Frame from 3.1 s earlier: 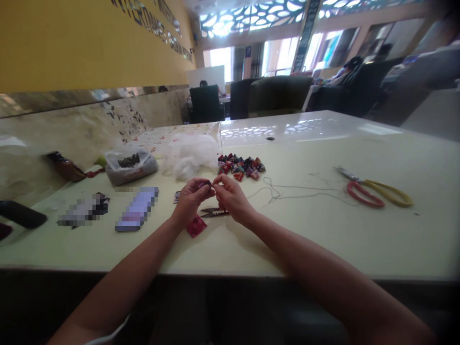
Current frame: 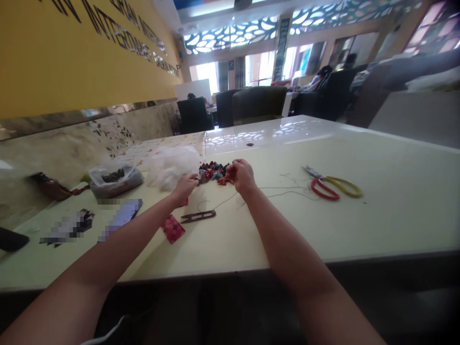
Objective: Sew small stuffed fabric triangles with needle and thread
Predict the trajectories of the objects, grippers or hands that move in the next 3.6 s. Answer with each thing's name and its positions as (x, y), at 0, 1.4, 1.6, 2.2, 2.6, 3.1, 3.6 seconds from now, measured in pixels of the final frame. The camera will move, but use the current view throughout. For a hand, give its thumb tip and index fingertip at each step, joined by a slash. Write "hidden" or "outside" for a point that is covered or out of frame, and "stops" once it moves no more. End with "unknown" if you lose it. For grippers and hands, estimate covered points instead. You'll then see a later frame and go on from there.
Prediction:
needle with long dark thread: (234, 196) (250, 193) stops
left hand: (202, 181)/(202, 177) (203, 185)/(201, 188) (199, 186)/(197, 190) (192, 188)/(194, 187) (199, 187)/(200, 191) (192, 190)/(192, 193) (183, 185)/(179, 187)
right hand: (232, 161)/(234, 162) (200, 177)/(206, 178) (200, 178)/(206, 179) (199, 180)/(205, 181) (197, 183)/(204, 184) (200, 183)/(205, 184) (206, 187)/(207, 186)

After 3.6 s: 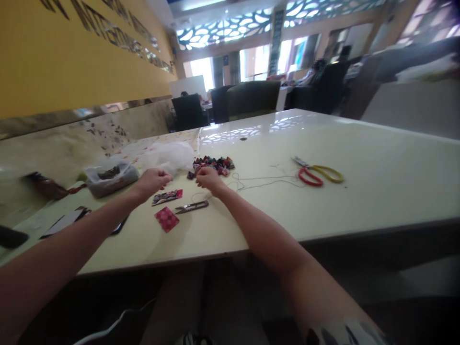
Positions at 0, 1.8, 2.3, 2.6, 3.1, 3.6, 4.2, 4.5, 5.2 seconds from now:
needle with long dark thread: (241, 182) (234, 186) (244, 188) (222, 194) (223, 195) (221, 192) (218, 186) (209, 185) (247, 179)
right hand: (199, 179)/(199, 178) (204, 175)/(204, 178) (214, 187)/(215, 190) (189, 207)/(192, 212) (205, 215)/(208, 218) (206, 212)/(211, 216) (208, 215)/(213, 218) (190, 212)/(194, 217) (211, 179)/(211, 183)

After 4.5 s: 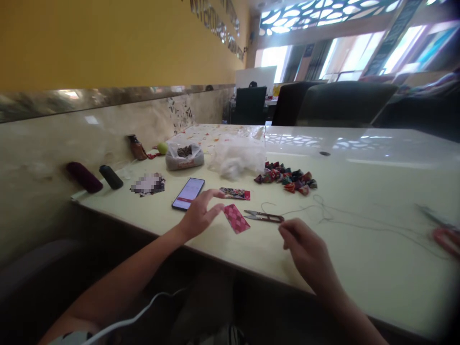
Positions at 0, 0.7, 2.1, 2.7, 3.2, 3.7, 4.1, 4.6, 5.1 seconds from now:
needle with long dark thread: (321, 208) (371, 217) (351, 208) (374, 211) (371, 223) (353, 225) (340, 220) (357, 220) (366, 223)
left hand: (221, 203)/(223, 196) (267, 188)/(263, 191) (256, 183)/(252, 184) (204, 160)/(203, 162) (219, 160)/(216, 163) (254, 187)/(249, 190) (261, 203)/(258, 204) stops
right hand: (281, 227)/(283, 235) (300, 194)/(298, 199) (292, 199)/(290, 203) outside outside (261, 178)/(253, 189) (260, 189)/(260, 194) (268, 184)/(269, 190) (273, 180)/(270, 183)

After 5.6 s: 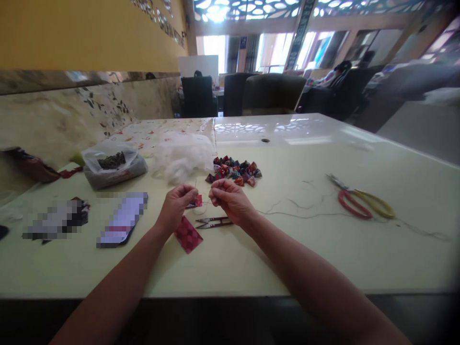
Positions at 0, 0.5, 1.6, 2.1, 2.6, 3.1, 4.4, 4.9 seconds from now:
left hand: (200, 191)/(197, 194) (204, 194)/(203, 192) (210, 199)/(208, 200) (210, 200)/(208, 201) (211, 200)/(208, 201) (210, 200)/(208, 201) (209, 198)/(207, 199) (207, 196)/(204, 198)
right hand: (212, 190)/(215, 188) (208, 195)/(211, 193) (210, 192)/(213, 195) (212, 194)/(213, 196) (212, 194)/(213, 197) (212, 194)/(214, 196) (212, 195)/(214, 196) (205, 198)/(210, 201)

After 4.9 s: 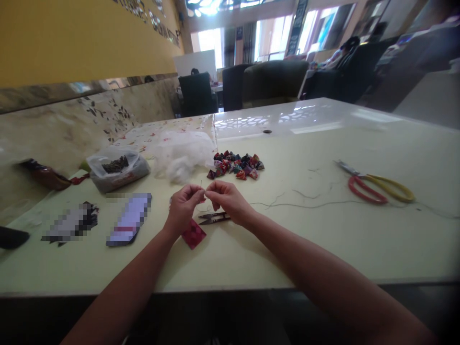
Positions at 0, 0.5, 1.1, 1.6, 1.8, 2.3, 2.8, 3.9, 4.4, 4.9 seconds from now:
right hand: (204, 193)/(210, 197) (210, 187)/(213, 191) stops

